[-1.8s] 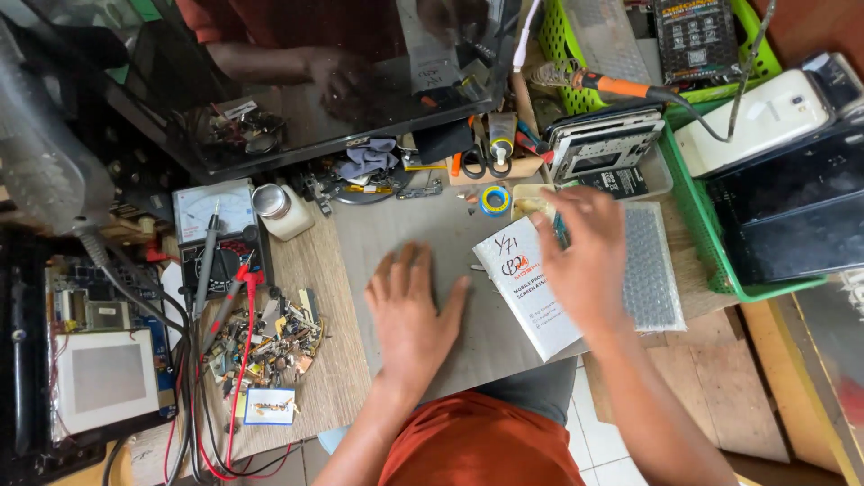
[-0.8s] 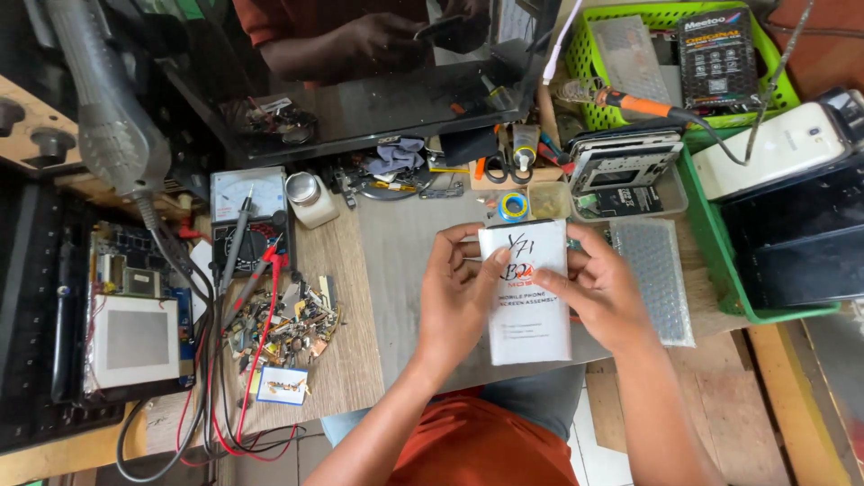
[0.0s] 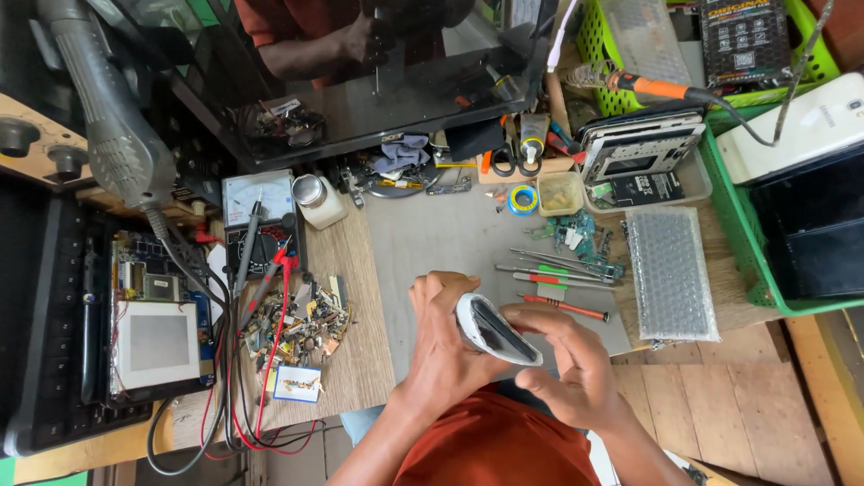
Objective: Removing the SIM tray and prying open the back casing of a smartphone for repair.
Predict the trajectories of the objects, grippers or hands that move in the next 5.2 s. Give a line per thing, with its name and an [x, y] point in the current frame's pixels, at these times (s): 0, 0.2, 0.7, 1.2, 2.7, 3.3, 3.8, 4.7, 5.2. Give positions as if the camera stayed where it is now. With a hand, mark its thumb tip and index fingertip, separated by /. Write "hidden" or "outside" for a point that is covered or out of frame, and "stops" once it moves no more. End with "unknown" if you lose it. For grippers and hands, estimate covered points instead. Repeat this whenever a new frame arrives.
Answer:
white screen assembly envelope: [497, 332] [505, 333] [478, 328] [540, 327] [676, 291] stops
bubble wrap sleeve: [670, 273] [670, 273] [670, 273] [709, 273] [473, 306] [491, 380] [531, 395] [692, 277] [678, 285]
black smartphone: [670, 273] [670, 273] [670, 273] [710, 272] [464, 293] [499, 341] [597, 290] [784, 324] [433, 289]
left hand: [522, 338]/[473, 284] [526, 341]/[489, 283] [527, 336]/[424, 240] [546, 294]/[536, 233] [458, 266]/[496, 244] [514, 345]/[546, 347] [560, 351]/[608, 379] [679, 231]/[656, 219] [412, 290]/[423, 272]
right hand: [524, 376]/[514, 317] [541, 373]/[521, 317] [651, 275]/[669, 261] [689, 286]/[730, 240] [505, 359]/[494, 318] [537, 298]/[521, 277] [622, 269]/[614, 253] [827, 297]/[814, 283] [485, 272]/[456, 289]

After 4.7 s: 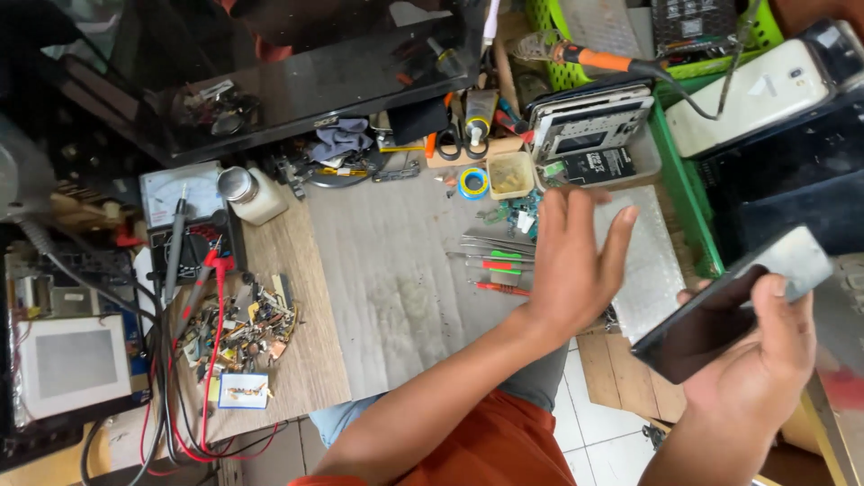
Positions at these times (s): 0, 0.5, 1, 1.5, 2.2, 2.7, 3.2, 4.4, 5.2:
black smartphone: [730, 306] [379, 290] [345, 280] [351, 288] [352, 286] [377, 297] [396, 289] [392, 258] [374, 266]
small white SIM ejector tool: [524, 221] [524, 221] [524, 221] [524, 221] [524, 221] [524, 221] [524, 221] [493, 219] [355, 248]
left hand: [628, 217]/[606, 204] [355, 293]/[370, 271] [325, 277]/[342, 270] [339, 285]/[364, 282] [342, 292]/[352, 272] [395, 310]/[392, 281] [389, 304]/[374, 269] [375, 271]/[368, 264] [375, 274]/[363, 259]
right hand: [771, 280]/[759, 264] [432, 268]/[407, 286] [489, 294]/[464, 287] [501, 275]/[472, 268] [487, 273]/[473, 273] [429, 325]/[428, 275] [431, 298]/[423, 279] [491, 219]/[487, 208] [358, 250]/[344, 239]

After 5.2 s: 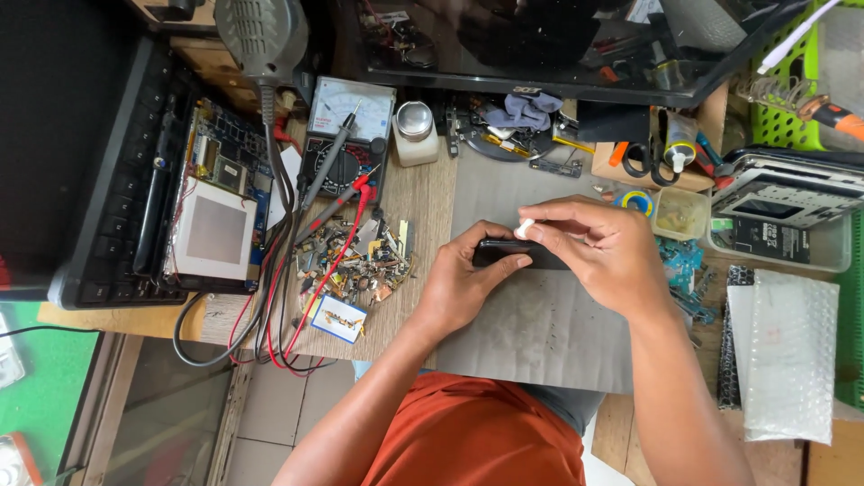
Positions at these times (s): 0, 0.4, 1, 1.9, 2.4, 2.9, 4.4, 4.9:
black smartphone: [529, 252] [531, 253] [532, 252] [532, 253] [532, 252] [533, 251] [549, 251] [518, 231]
small white SIM ejector tool: [524, 228] [522, 232] [518, 238] [516, 239] [515, 239] [516, 240] [664, 267] [664, 267]
left hand: [526, 260]/[519, 240] [527, 259]/[519, 241] [526, 259]/[520, 241] [524, 258]/[521, 242] [525, 258]/[520, 240] [526, 258]/[520, 240] [526, 254]/[516, 241] [514, 213]/[483, 192]
right hand: [532, 232]/[524, 215] [531, 232]/[520, 219] [528, 236]/[515, 225] [530, 234]/[517, 237] [527, 237]/[515, 238] [527, 236]/[514, 239] [618, 263]/[630, 231] [539, 247]/[547, 217]

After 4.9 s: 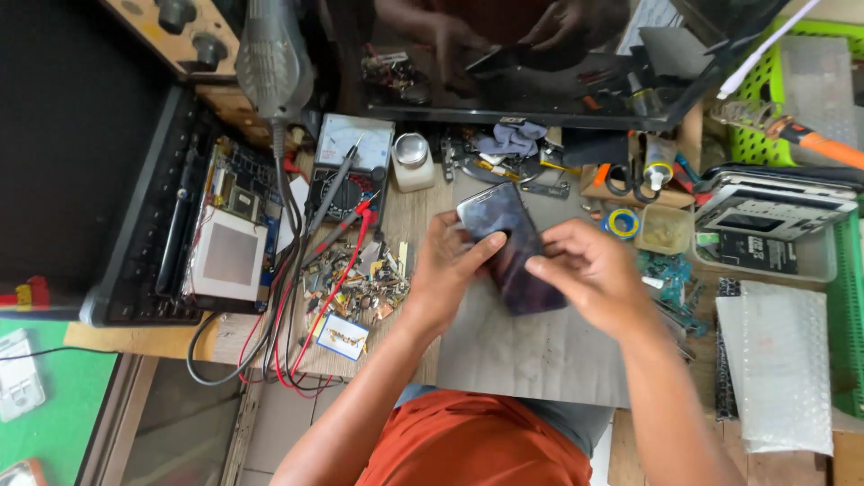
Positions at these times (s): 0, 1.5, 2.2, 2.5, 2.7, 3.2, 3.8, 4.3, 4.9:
black smartphone: [512, 250] [500, 271] [500, 272] [499, 271] [499, 273] [498, 272] [500, 273] [499, 272] [489, 267]
left hand: [506, 232]/[478, 214] [539, 283]/[457, 203] [538, 281]/[458, 201] [537, 280]/[457, 199] [536, 281]/[457, 202] [533, 281]/[456, 202] [534, 279]/[458, 202] [534, 280]/[458, 200] [530, 264]/[445, 191]
right hand: [532, 264]/[539, 236] [534, 233]/[528, 214] [540, 240]/[538, 228] [540, 241]/[539, 226] [541, 241]/[540, 229] [542, 256]/[537, 229] [543, 248]/[537, 227] [543, 254]/[543, 235] [541, 229]/[544, 218]

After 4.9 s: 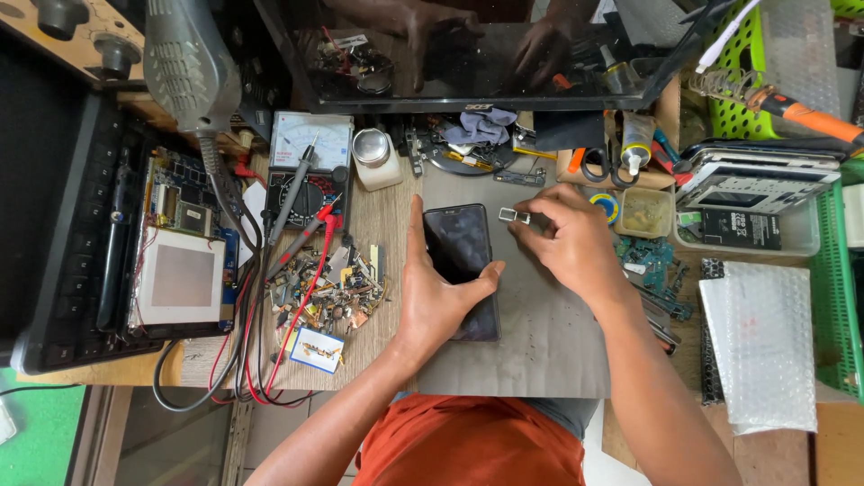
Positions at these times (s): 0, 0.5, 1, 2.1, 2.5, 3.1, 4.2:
black smartphone: [460, 270] [464, 278] [455, 282] [483, 250] [475, 256] [464, 272] [488, 234]
left hand: [502, 265]/[409, 191] [505, 277]/[421, 192] [486, 276]/[428, 197] [509, 266]/[469, 215] [499, 274]/[452, 255] [453, 258]/[449, 267] [529, 261]/[466, 177]
right hand: [515, 222]/[518, 210] [513, 218]/[513, 193] [506, 230]/[502, 220] [495, 263]/[506, 243] [489, 283]/[490, 270] [492, 310]/[489, 296] [533, 226]/[531, 206]

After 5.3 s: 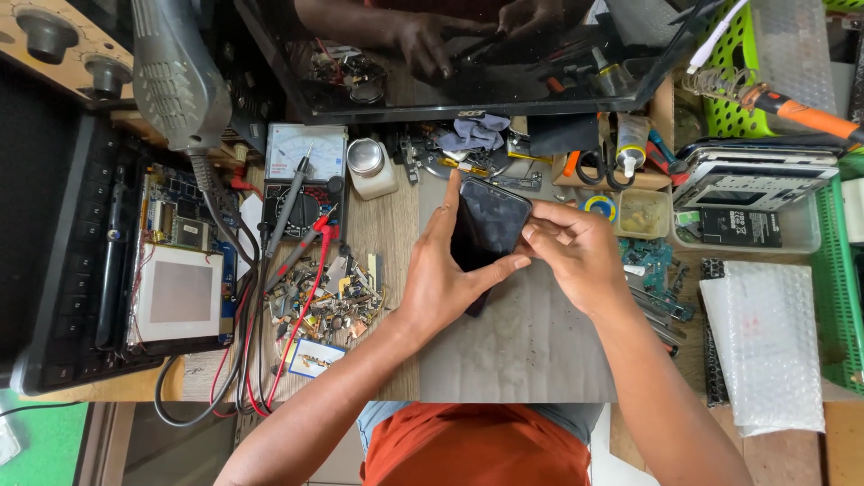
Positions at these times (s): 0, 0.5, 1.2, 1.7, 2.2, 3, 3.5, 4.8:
black smartphone: [486, 239] [479, 243] [481, 248] [478, 256] [469, 247] [474, 257] [474, 256] [496, 279]
green plastic pry tool: [617, 312] [617, 312] [617, 312] [617, 312] [617, 312] [617, 312] [610, 300] [562, 298]
left hand: [521, 262]/[450, 173] [516, 253]/[453, 178] [516, 260]/[459, 181] [512, 250]/[474, 185] [509, 265]/[447, 225] [519, 269]/[459, 239] [511, 272]/[461, 233] [530, 290]/[466, 254]
right hand: [523, 232]/[514, 213] [521, 241]/[504, 206] [528, 245]/[508, 214] [525, 235]/[505, 202] [630, 252]/[625, 214] [641, 332]/[630, 331] [623, 317]/[609, 297] [570, 295]/[564, 276]

